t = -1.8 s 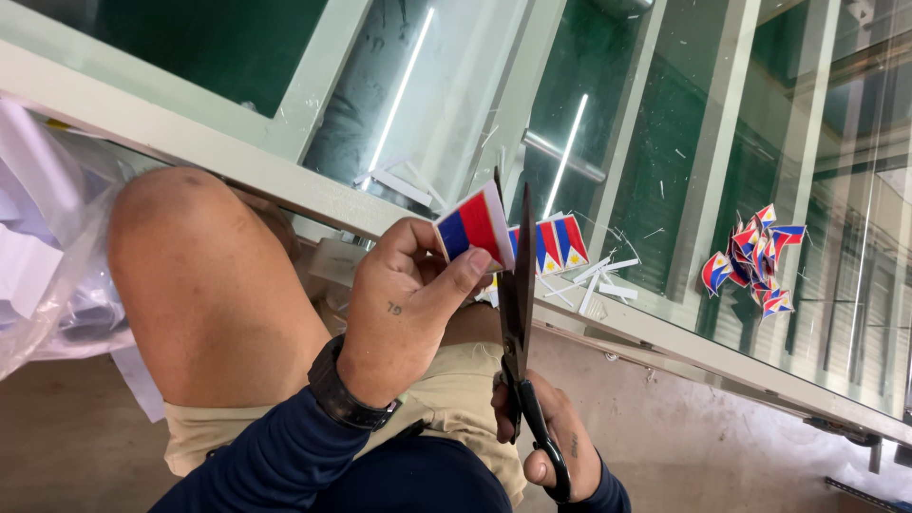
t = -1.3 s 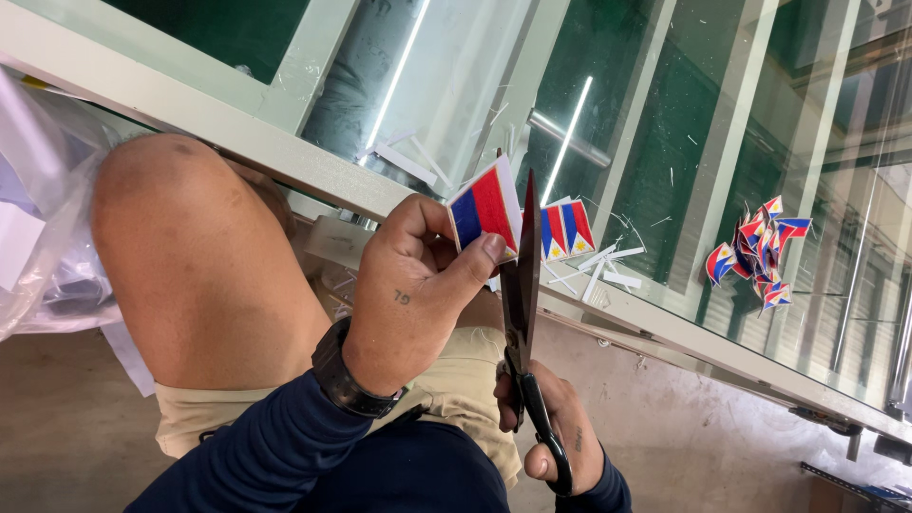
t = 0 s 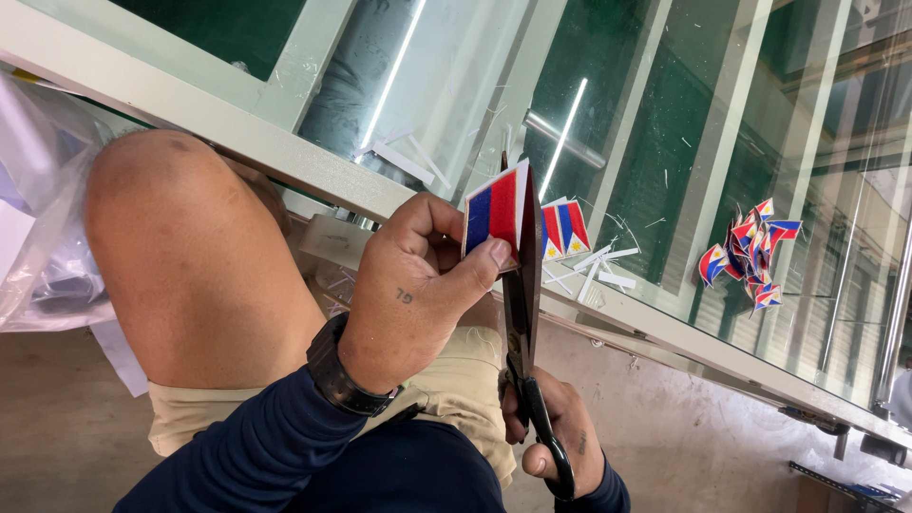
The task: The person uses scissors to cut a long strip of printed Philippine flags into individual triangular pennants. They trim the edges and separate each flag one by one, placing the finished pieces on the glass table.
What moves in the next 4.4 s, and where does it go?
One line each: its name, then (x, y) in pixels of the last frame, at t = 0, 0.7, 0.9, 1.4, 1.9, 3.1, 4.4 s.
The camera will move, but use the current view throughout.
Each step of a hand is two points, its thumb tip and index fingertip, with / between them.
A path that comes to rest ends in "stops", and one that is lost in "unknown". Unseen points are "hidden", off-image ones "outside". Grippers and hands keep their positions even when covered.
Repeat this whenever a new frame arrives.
large black scissors: (523, 339) (520, 335) (514, 339) (511, 332) (513, 327) (520, 329) (679, 221)
single Philippine flag patch: (494, 218) (482, 215) (474, 213) (482, 229) (489, 241) (497, 251) (510, 292)
left hand: (498, 246)/(481, 241) (495, 238)/(479, 233) (487, 223)/(485, 225) (492, 235)/(481, 246) (502, 248)/(491, 254) (510, 255)/(507, 250) (454, 297)/(446, 266)
right hand: (536, 460)/(513, 413) (524, 455)/(518, 410) (536, 460)/(510, 408) (531, 459)/(495, 391) (533, 452)/(498, 391) (524, 455)/(513, 412) (546, 292)/(576, 279)

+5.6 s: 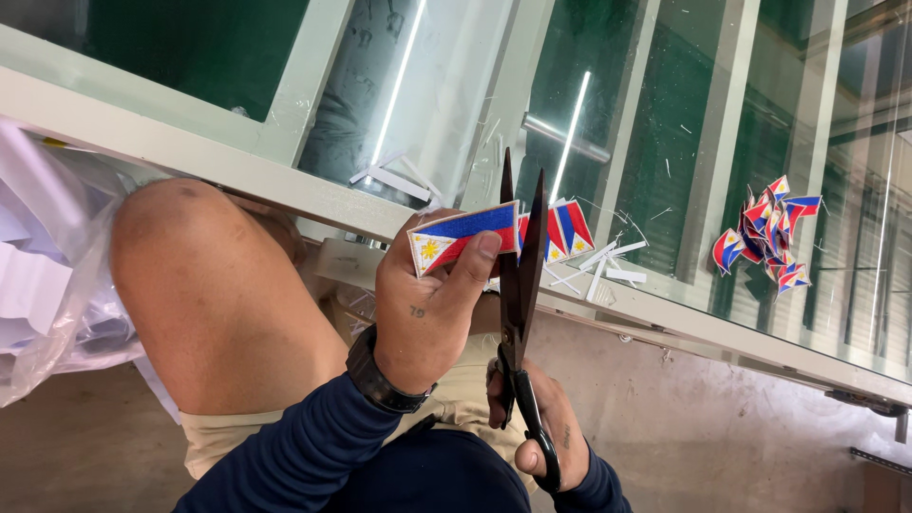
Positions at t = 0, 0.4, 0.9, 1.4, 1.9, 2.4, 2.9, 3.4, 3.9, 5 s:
large black scissors: (516, 328) (520, 326) (521, 329) (525, 335) (523, 332) (523, 332) (513, 311) (640, 224) (694, 267) (638, 356)
single Philippine flag patch: (465, 237) (474, 242) (478, 245) (479, 250) (478, 248) (475, 247) (450, 236) (501, 305) (540, 326) hidden
strip of Philippine flag patches: (556, 231) (556, 231) (556, 231) (556, 231) (556, 231) (556, 231) (556, 231) (556, 231) (556, 231) (531, 261)
left hand: (490, 238)/(493, 227) (498, 245)/(497, 238) (501, 248)/(500, 241) (501, 253)/(499, 244) (501, 252)/(495, 241) (501, 250)/(494, 238) (475, 242)/(475, 234) (482, 288)/(483, 281) (426, 260)/(443, 271) (482, 302)/(467, 292)
right hand: (527, 457)/(493, 391) (525, 458)/(496, 396) (522, 460)/(496, 400) (530, 468)/(497, 401) (525, 461)/(501, 406) (516, 455)/(509, 416) (501, 409)/(504, 382) (515, 318)/(543, 302) (551, 338)/(578, 324) (557, 404)/(571, 398)

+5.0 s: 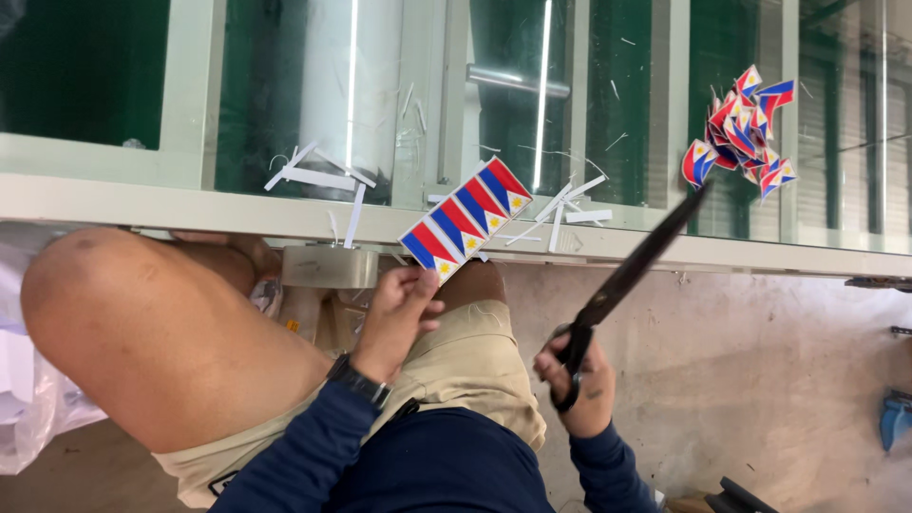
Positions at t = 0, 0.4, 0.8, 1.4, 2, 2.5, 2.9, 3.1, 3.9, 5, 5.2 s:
large black scissors: (616, 289) (497, 360) (485, 355) (479, 336) (470, 335) (463, 325) (460, 321) (461, 320) (464, 318) (450, 299) (451, 300)
strip of Philippine flag patches: (466, 221) (401, 208) (392, 208) (348, 197) (393, 213) (392, 218) (390, 221) (390, 220) (389, 221) (403, 227) (402, 229)
left hand: (439, 272)/(428, 265) (394, 242)/(403, 247) (398, 246)/(408, 246) (371, 233)/(385, 245) (409, 251)/(414, 256) (411, 253)/(417, 254) (412, 253)/(412, 260) (412, 253)/(412, 260) (412, 250)/(414, 262) (410, 240)/(425, 254) (410, 240)/(424, 254)
right hand: (543, 356)/(557, 346) (535, 437)/(516, 420) (521, 424)/(507, 410) (518, 405)/(494, 392) (502, 401)/(485, 389) (494, 392)/(478, 380) (492, 390)/(477, 379) (490, 390)/(480, 381) (489, 388)/(492, 387) (490, 363)/(479, 368) (489, 364)/(481, 370)

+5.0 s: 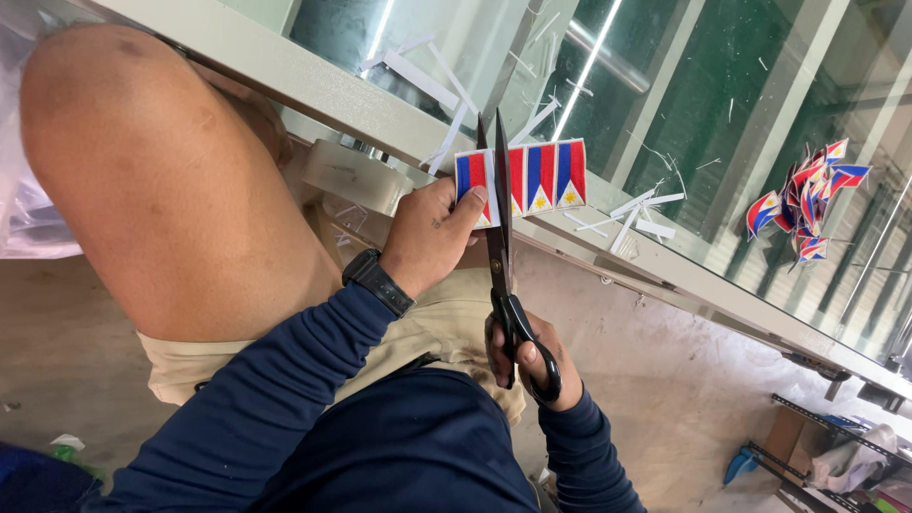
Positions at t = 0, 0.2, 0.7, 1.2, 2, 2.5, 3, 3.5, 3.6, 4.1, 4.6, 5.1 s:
large black scissors: (500, 266) (499, 268) (501, 265) (529, 273) (530, 276) (535, 283) (541, 281) (545, 287) (545, 281) (548, 269) (547, 269) (506, 284)
strip of Philippine flag patches: (522, 181) (520, 182) (533, 179) (584, 184) stops
single Philippine flag patch: hidden hidden (475, 188) (488, 123) (504, 130) (512, 134) (518, 137) (522, 147) (526, 160) (526, 178) (528, 182) (473, 202)
left hand: (482, 189)/(484, 208) (482, 189)/(484, 208) (481, 187)/(480, 208) (493, 145)/(502, 140) (516, 151)/(500, 166) (523, 157)/(498, 180) (532, 160)/(511, 188) (533, 171)/(518, 189) (536, 179)/(525, 195) (539, 197)/(558, 187) (537, 196)/(557, 182) (481, 217)/(495, 202)
right hand: (533, 350)/(499, 343) (529, 350)/(500, 346) (520, 341)/(506, 349) (555, 395)/(508, 344) (541, 404)/(513, 350) (545, 409)/(522, 358) (542, 411)/(536, 370) (551, 418)/(532, 366) (558, 424)/(529, 360) (557, 415)/(524, 353) (546, 411)/(530, 361) (517, 406)/(510, 372)

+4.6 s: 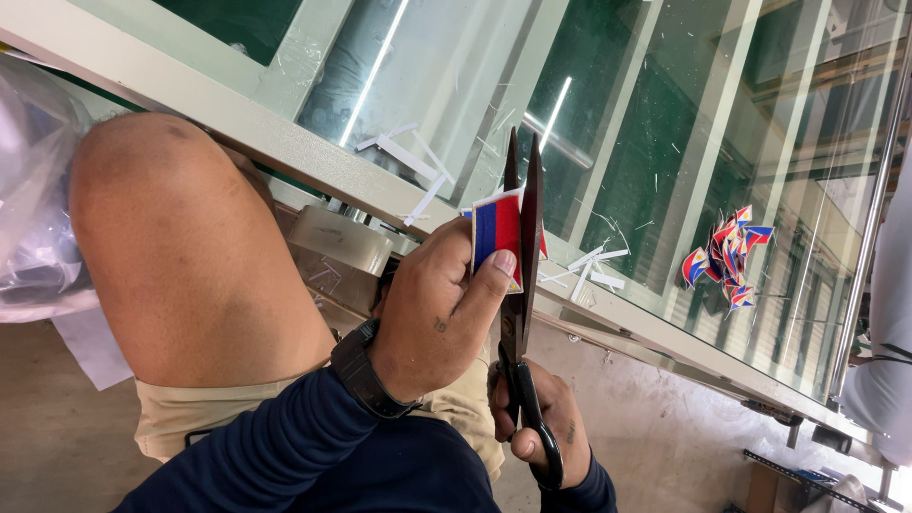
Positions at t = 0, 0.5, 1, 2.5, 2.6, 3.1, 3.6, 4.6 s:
large black scissors: (516, 316) (480, 333) (535, 201) (498, 327) (499, 328) (503, 333) (505, 337) (685, 211)
single Philippine flag patch: (497, 239) (453, 257) (426, 344) (454, 253) (456, 256) (464, 264) (464, 270) (483, 286)
left hand: (505, 250)/(519, 240) (460, 268)/(471, 257) (420, 364)/(413, 366) (498, 241)/(508, 232) (498, 243)/(508, 231) (506, 251)/(512, 242) (509, 256)/(516, 242) (511, 309)/(512, 292)
right hand: (523, 443)/(505, 405) (496, 444)/(487, 418) (466, 333)/(488, 303) (517, 457)/(468, 383) (519, 458)/(469, 383) (521, 456)/(475, 398) (516, 461)/(485, 409) (526, 317)/(553, 287)

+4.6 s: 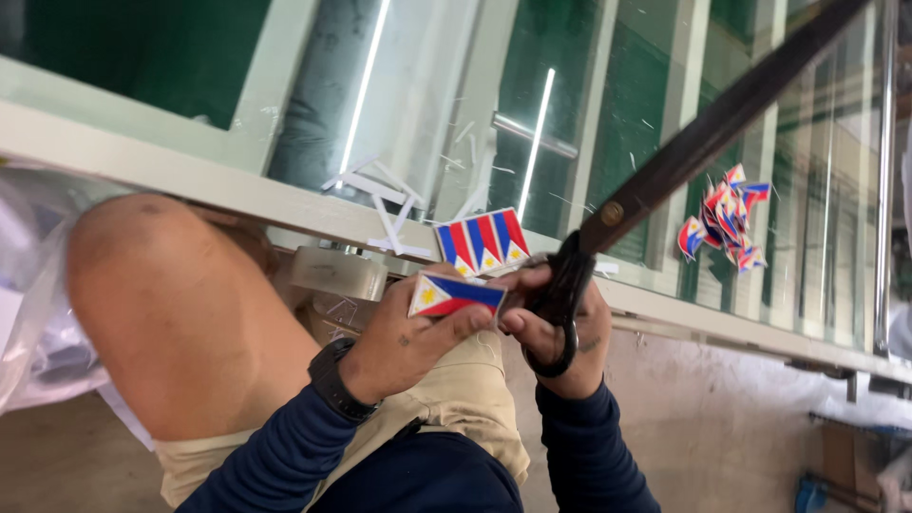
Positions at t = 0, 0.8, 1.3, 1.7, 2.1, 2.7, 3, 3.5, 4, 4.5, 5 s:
large black scissors: (641, 188) (794, 313) (536, 369) (487, 367) (492, 264) (486, 273) (488, 264) (492, 266) (495, 265) (486, 262) (490, 257)
strip of Philippine flag patches: (483, 242) (493, 244) (464, 261) (457, 227) (500, 107) (461, 73) (456, 73) (458, 75) (455, 73) (441, 87) (470, 108)
left hand: (484, 314)/(488, 296) (456, 260)/(461, 283) (438, 279)/(443, 288) (434, 252)/(439, 255) (465, 141)/(463, 147) (444, 140)/(431, 140) (445, 143)/(438, 135) (448, 143)/(444, 135) (448, 146)/(444, 138) (438, 150)/(459, 143) (449, 167)/(476, 161)
right hand: (508, 318)/(532, 285) (717, 307)/(719, 316) (526, 440)/(522, 418) (515, 446)/(489, 426) (508, 361)/(477, 327) (498, 382)/(471, 330) (495, 378)/(471, 334) (495, 380)/(479, 342) (493, 383)/(491, 358) (517, 396)/(475, 345) (521, 391)/(475, 338)

